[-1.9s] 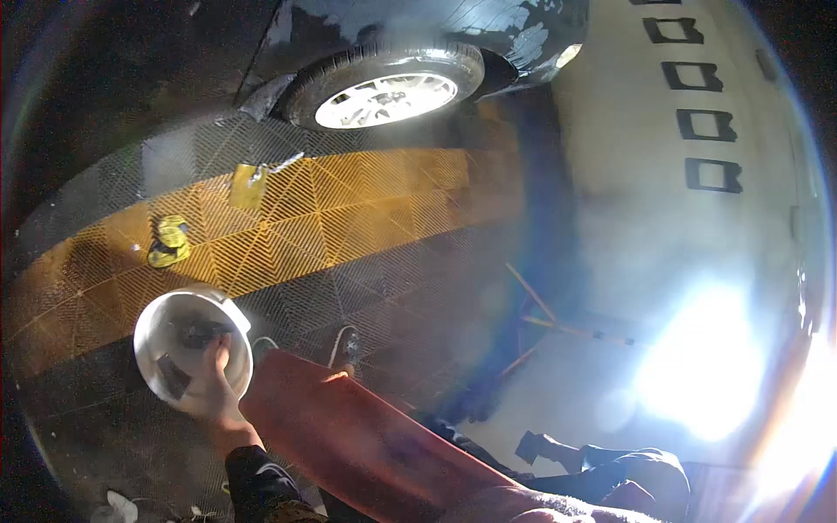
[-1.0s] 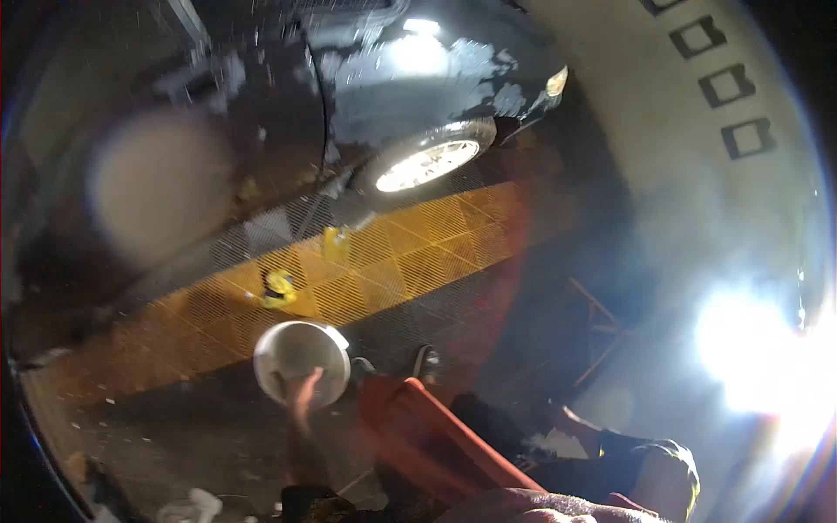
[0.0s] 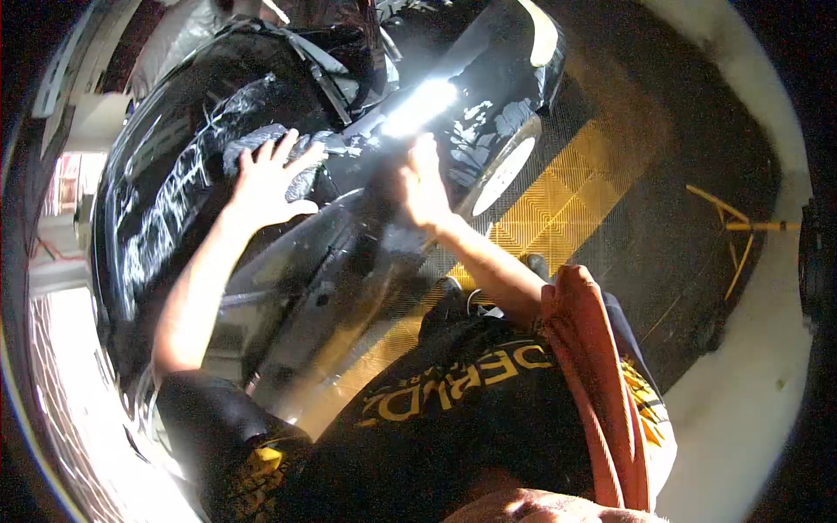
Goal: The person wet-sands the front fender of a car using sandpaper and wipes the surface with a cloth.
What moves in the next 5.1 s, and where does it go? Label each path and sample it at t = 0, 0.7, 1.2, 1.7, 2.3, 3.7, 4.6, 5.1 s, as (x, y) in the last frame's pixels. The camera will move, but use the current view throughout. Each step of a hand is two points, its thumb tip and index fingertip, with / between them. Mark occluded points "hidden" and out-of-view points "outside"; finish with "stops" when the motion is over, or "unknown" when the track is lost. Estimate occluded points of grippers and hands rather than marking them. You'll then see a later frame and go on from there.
dark gray microfiber cloth: (268, 160) (311, 100) (310, 100) (325, 101) (332, 103) stops
sandpaper on yellow sanding block: hidden hidden hidden hidden (438, 120) (430, 130) (439, 135) (393, 151)
left hand: (307, 204)/(314, 146) (353, 110)/(347, 98) (348, 95)/(339, 91) (349, 101)/(344, 96) (360, 107)/(349, 96) stops
right hand: (404, 174)/(415, 142) (324, 199)/(325, 161) (336, 190)/(332, 154) (368, 166)/(381, 136) (407, 135)/(421, 115) (393, 139)/(399, 128) (417, 134)/(424, 117) (364, 169)/(381, 137)

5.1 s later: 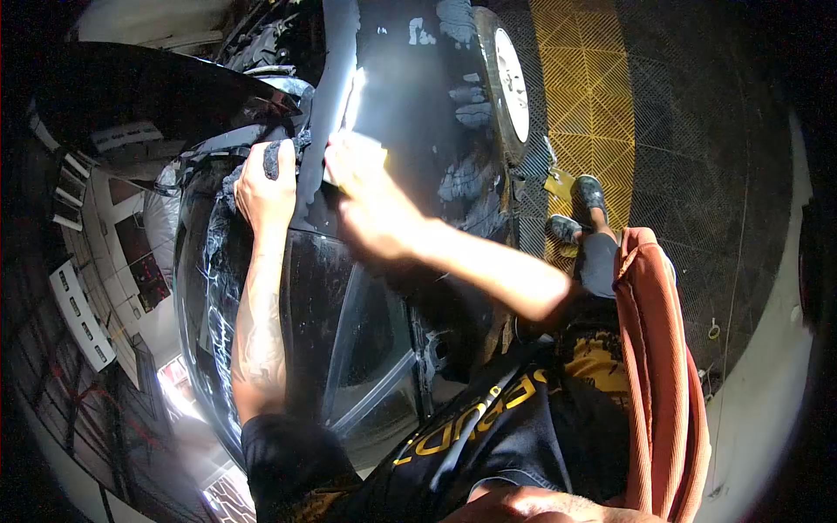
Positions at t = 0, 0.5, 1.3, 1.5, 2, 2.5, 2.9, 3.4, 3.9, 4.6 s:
dark gray microfiber cloth: (268, 162) (267, 163) (299, 159) (299, 156) (287, 153) (289, 150) (289, 150) (287, 141) stops
sandpaper on yellow sanding block: (358, 152) (390, 94) (374, 144) (388, 63) (366, 139) (367, 71) (375, 15) outside (353, 44) (352, 22)
left hand: (287, 143)/(273, 145) (289, 144)/(273, 144) (321, 163)/(293, 138) (331, 160)/(301, 139) (310, 144)/(294, 137) (308, 143)/(292, 138) (305, 141)/(289, 133) (306, 140)/(288, 129) stops
right hand: (349, 197)/(329, 151) (367, 136)/(363, 122) (350, 180)/(344, 133) (351, 87)/(363, 47) (354, 174)/(336, 132) (354, 108)/(342, 69) (360, 49)/(354, 21) (357, 23)/(351, 3) (349, 71)/(331, 48) (354, 32)/(334, 15)

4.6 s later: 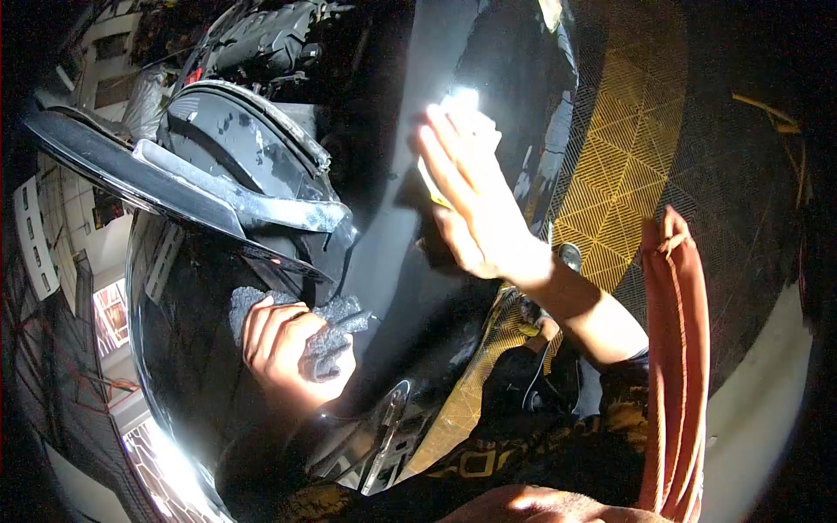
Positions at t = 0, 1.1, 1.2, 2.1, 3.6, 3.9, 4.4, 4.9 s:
dark gray microfiber cloth: (318, 329) (321, 329) (324, 328) (260, 315) (341, 347) (290, 330) (295, 336) (446, 72)
sandpaper on yellow sanding block: (458, 154) (474, 127) (524, 36) (437, 156) (462, 29) (459, 44) (457, 18) outside
left hand: (342, 327)/(315, 320) (338, 321)/(318, 321) (340, 325)/(319, 323) (355, 349)/(318, 318) (357, 369)/(333, 334) (353, 356)/(318, 317) (318, 333)/(286, 318) (482, 93)/(425, 40)
right hand: (453, 177)/(434, 115) (465, 151)/(453, 103) (501, 59)/(494, 27) (416, 197)/(436, 114) (455, 82)/(426, 22) (464, 114)/(424, 42) (439, 68)/(415, 33) (470, 22)/outside

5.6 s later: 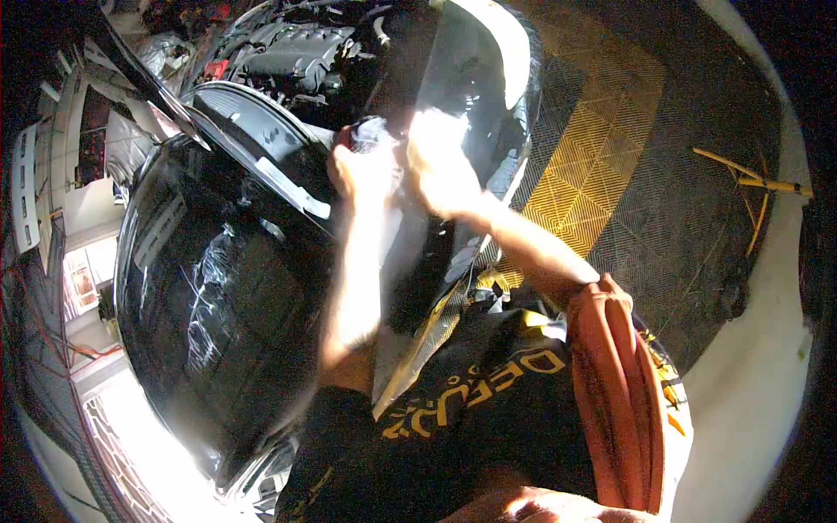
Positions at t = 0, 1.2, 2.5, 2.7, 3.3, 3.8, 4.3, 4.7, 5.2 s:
dark gray microfiber cloth: (369, 136) (389, 149) (397, 146) (400, 149) (399, 148) (400, 146) (412, 153) (398, 138) (403, 172)
sandpaper on yellow sanding block: (438, 132) (449, 109) (453, 61) (454, 41) (451, 35) (436, 79) (450, 97) (451, 65) (446, 57)
left hand: (384, 133)/(364, 131) (405, 149)/(378, 136) (402, 148)/(380, 132) (401, 150)/(383, 136) (412, 146)/(385, 135) (408, 145)/(386, 133) (419, 151)/(403, 139) (406, 135)/(393, 133) (405, 171)/(395, 161)
right hand: (419, 165)/(411, 132) (430, 137)/(425, 120) (434, 84)/(431, 61) (432, 56)/(429, 37) (434, 53)/(430, 37) (427, 112)/(418, 76) (443, 127)/(432, 93) (437, 95)/(429, 66) (441, 88)/(426, 57)

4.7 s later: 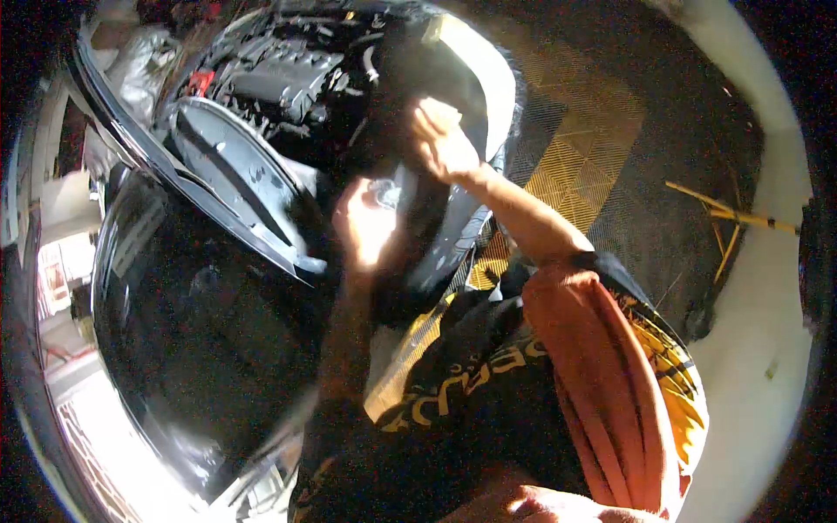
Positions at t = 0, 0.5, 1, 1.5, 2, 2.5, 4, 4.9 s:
dark gray microfiber cloth: (382, 195) (385, 227) hidden hidden hidden (393, 225) hidden (394, 181)
sandpaper on yellow sanding block: (438, 119) (435, 111) (472, 112) (471, 76) (462, 70) (452, 49) (485, 112) (452, 59)
left hand: (390, 192)/(378, 189) (387, 225)/(378, 216) (386, 239)/(373, 222) (389, 236)/(374, 221) (397, 243)/(377, 223) (393, 242)/(378, 225) (461, 47)/(448, 44) (407, 189)/(381, 168)
right hand: (422, 149)/(416, 118) (426, 143)/(415, 112) (455, 141)/(455, 107) (460, 85)/(453, 68) (458, 84)/(447, 62) (439, 56)/(431, 40) (482, 131)/(482, 100) (447, 78)/(435, 55)

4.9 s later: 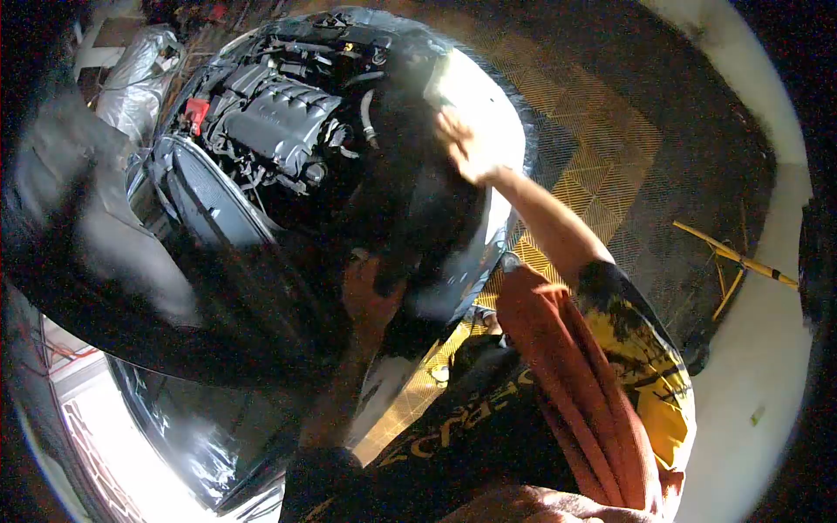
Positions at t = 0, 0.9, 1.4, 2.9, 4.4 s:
dark gray microfiber cloth: (388, 272) (394, 265) (390, 265) (394, 259) (396, 257)
sandpaper on yellow sanding block: (456, 126) (470, 158) (469, 146) (469, 238) (483, 247)
right hand: (449, 149)/(437, 121) (460, 181)/(454, 150) (466, 165)/(460, 134) (434, 256)/(438, 240) (461, 254)/(477, 230)

